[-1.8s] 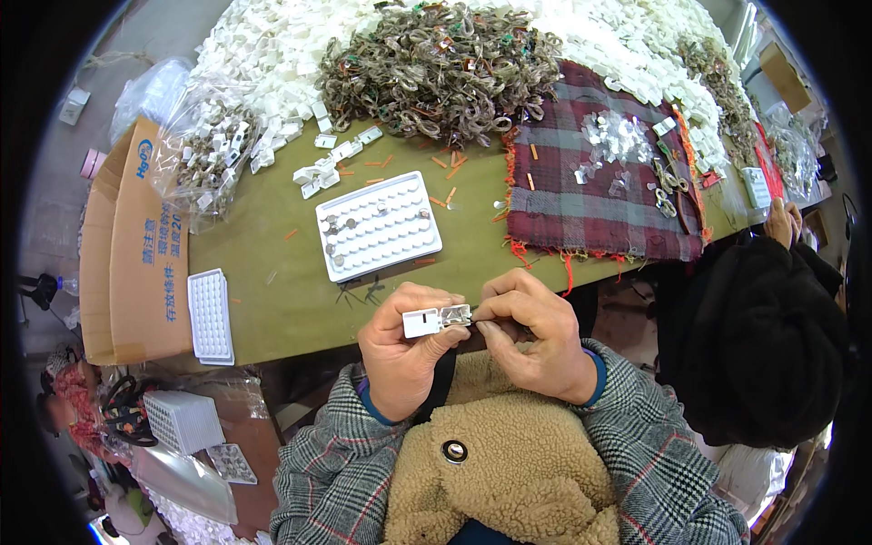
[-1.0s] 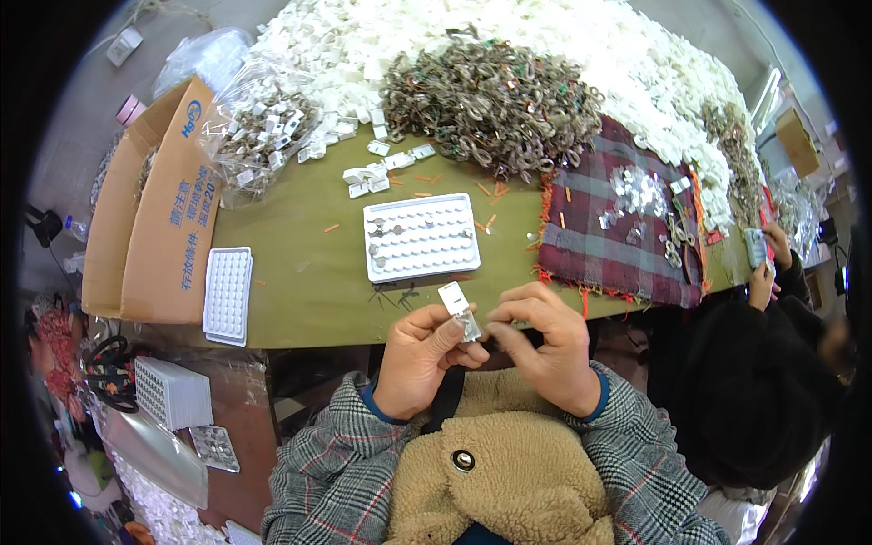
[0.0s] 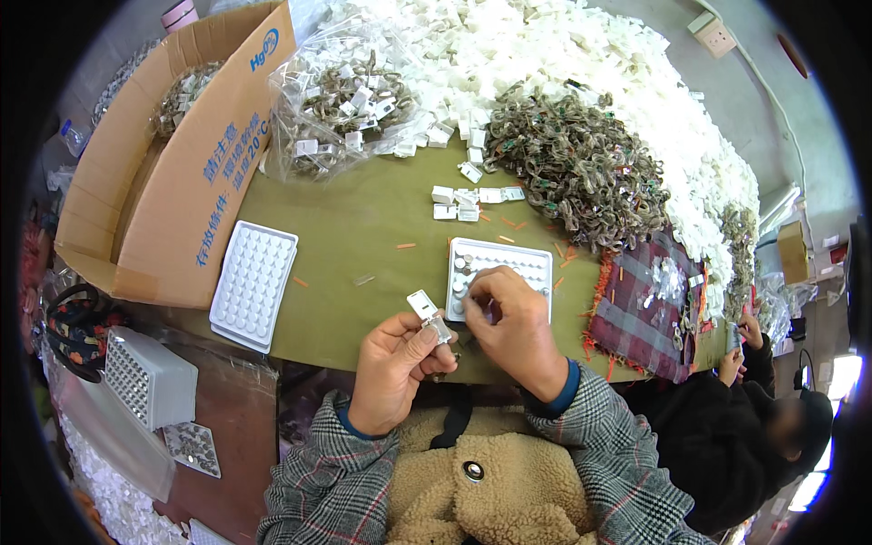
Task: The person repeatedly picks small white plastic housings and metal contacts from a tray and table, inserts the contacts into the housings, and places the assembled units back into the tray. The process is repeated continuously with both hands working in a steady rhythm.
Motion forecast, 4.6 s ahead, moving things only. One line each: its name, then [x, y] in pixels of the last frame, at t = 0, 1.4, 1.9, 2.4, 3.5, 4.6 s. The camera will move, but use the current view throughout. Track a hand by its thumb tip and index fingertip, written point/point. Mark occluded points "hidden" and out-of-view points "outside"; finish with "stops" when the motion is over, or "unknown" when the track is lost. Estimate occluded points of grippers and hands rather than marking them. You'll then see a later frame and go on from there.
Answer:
white hinged plastic housing with wire: [429, 316] [453, 328] [454, 326] [441, 321] [491, 367] [519, 398]
left hand: [425, 329]/[439, 322] [444, 344]/[455, 331] [451, 343]/[457, 338] [437, 331]/[450, 325] [475, 374]/[487, 368] [502, 381]/[520, 382]
right hand: [469, 302]/[474, 294] [482, 347]/[487, 332] [483, 345]/[479, 326] [489, 281]/[488, 273] [500, 383]/[500, 372] [521, 416]/[533, 398]

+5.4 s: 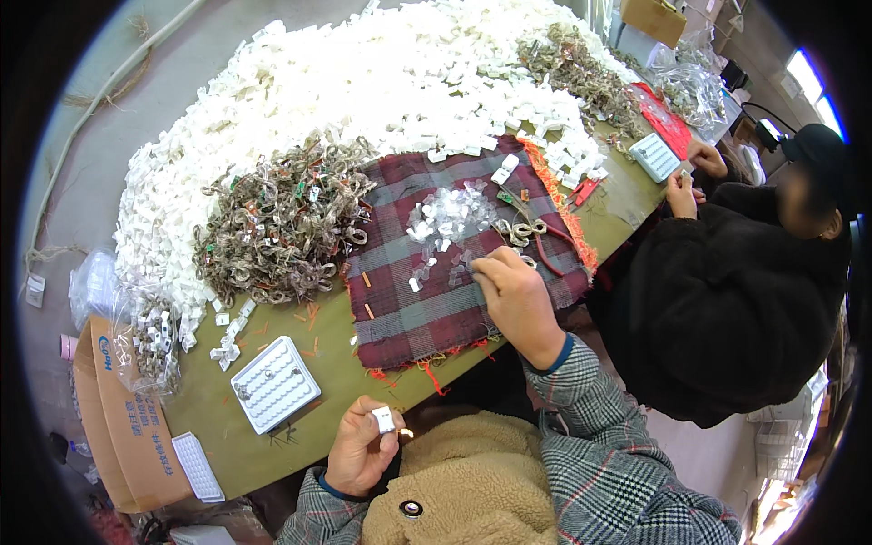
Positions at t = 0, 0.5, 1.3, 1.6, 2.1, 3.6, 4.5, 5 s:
white hinged plastic housing with wire: [384, 420] [377, 421] [322, 466] [320, 457] [255, 454] hidden [321, 439] [352, 461]
white hinged plastic housing: [222, 350] [222, 350] [222, 350] [222, 350] [222, 350] [335, 423] [333, 417] [371, 452]
coiled wire bundle with small circuit board: hidden hidden hidden hidden hidden [366, 329] [375, 436] [357, 437]
left hand: [365, 414]/[379, 411] [361, 423]/[372, 406] [314, 468]/[319, 451] [314, 458]/[318, 442] [243, 446]/[249, 435] [315, 436]/[337, 427] [317, 436]/[340, 417] [376, 468]/[371, 451]
right hand: [482, 274]/[480, 267] [460, 305]/[455, 307] [333, 456]/[321, 456] [330, 451]/[319, 450] [244, 358]/[245, 347] [376, 344]/[388, 340] [384, 445]/[391, 439] [367, 437]/[361, 431]

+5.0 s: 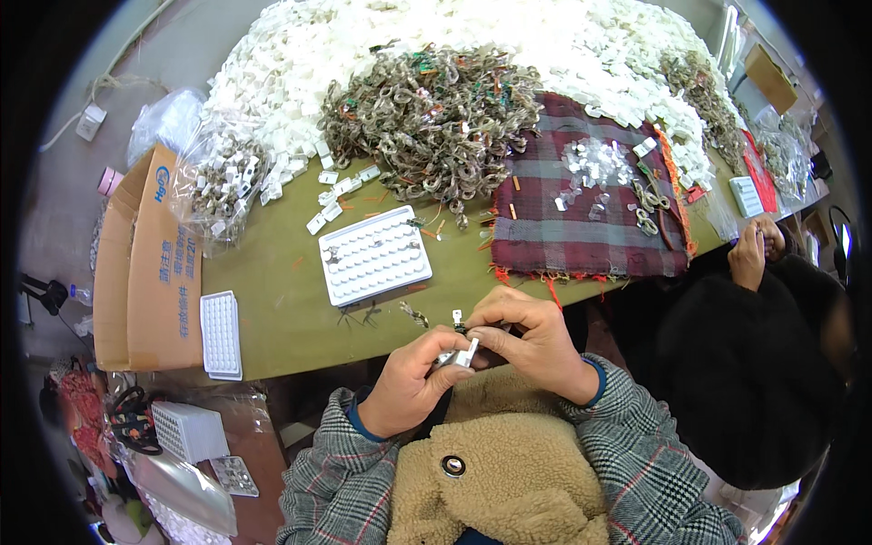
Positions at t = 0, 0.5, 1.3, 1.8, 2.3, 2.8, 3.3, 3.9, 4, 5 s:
white hinged plastic housing with wire: [444, 358] [421, 344] [408, 344] [399, 337] [398, 338] [396, 338] [395, 339] hidden hidden [311, 339]
white hinged plastic housing: [466, 354] [439, 331] [423, 326] [417, 320] [404, 331] [417, 344] [414, 329] [418, 352] [416, 352] [334, 313]
coiled wire bundle with small circuit board: [463, 331] [480, 324] [448, 342] [432, 334] [450, 342] [470, 350] [487, 348] [485, 344] hidden hidden
left hand: [472, 371]/[469, 352] [443, 341]/[456, 321] [424, 342]/[437, 319] [407, 330]/[424, 313] [423, 342]/[419, 318] [437, 351]/[426, 334] [409, 331]/[425, 324] [437, 358]/[427, 338] [429, 358]/[428, 337] [319, 329]/[327, 315]
right hand: [476, 334]/[470, 326] [501, 294]/[496, 288] [456, 344]/[452, 338] [440, 343]/[439, 323] [443, 344]/[439, 327] [458, 349]/[460, 338] [449, 352]/[450, 345] [451, 350]/[456, 350] [451, 350]/[455, 361] [355, 257]/[362, 248]

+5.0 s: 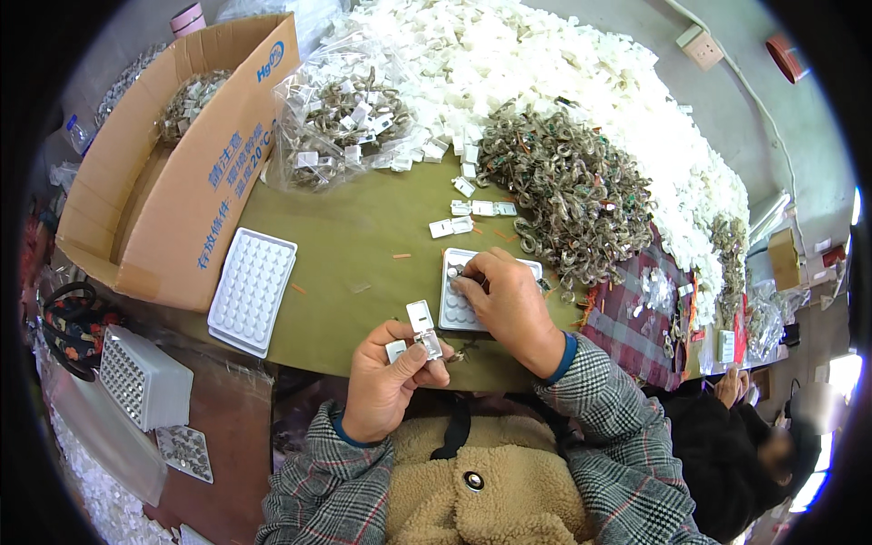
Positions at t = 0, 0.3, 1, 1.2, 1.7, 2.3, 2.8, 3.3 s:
white hinged plastic housing with wire: [395, 350] [392, 346] [390, 342] [390, 342] [395, 356] [415, 380] [398, 359] [389, 348]
white hinged plastic housing: [424, 330] [421, 326] [419, 322] [418, 321] [423, 331] [446, 358] [430, 337] [418, 334]
silver button cell: [454, 272] [454, 272] [454, 272] [453, 272] [470, 323] [473, 371] hidden hidden
left hand: [416, 344]/[424, 331] [413, 340]/[421, 330] [411, 338]/[419, 325] [411, 337]/[420, 324] [411, 349]/[418, 334] [433, 375]/[445, 359] [424, 351]/[431, 346] [416, 341]/[423, 332]
right hand: [462, 281]/[473, 275] [476, 299]/[485, 295] [474, 273]/[465, 260] [475, 285]/[464, 269] [472, 323]/[472, 314] [483, 370]/[472, 348] [462, 351]/[458, 314] [459, 298]/[455, 286]

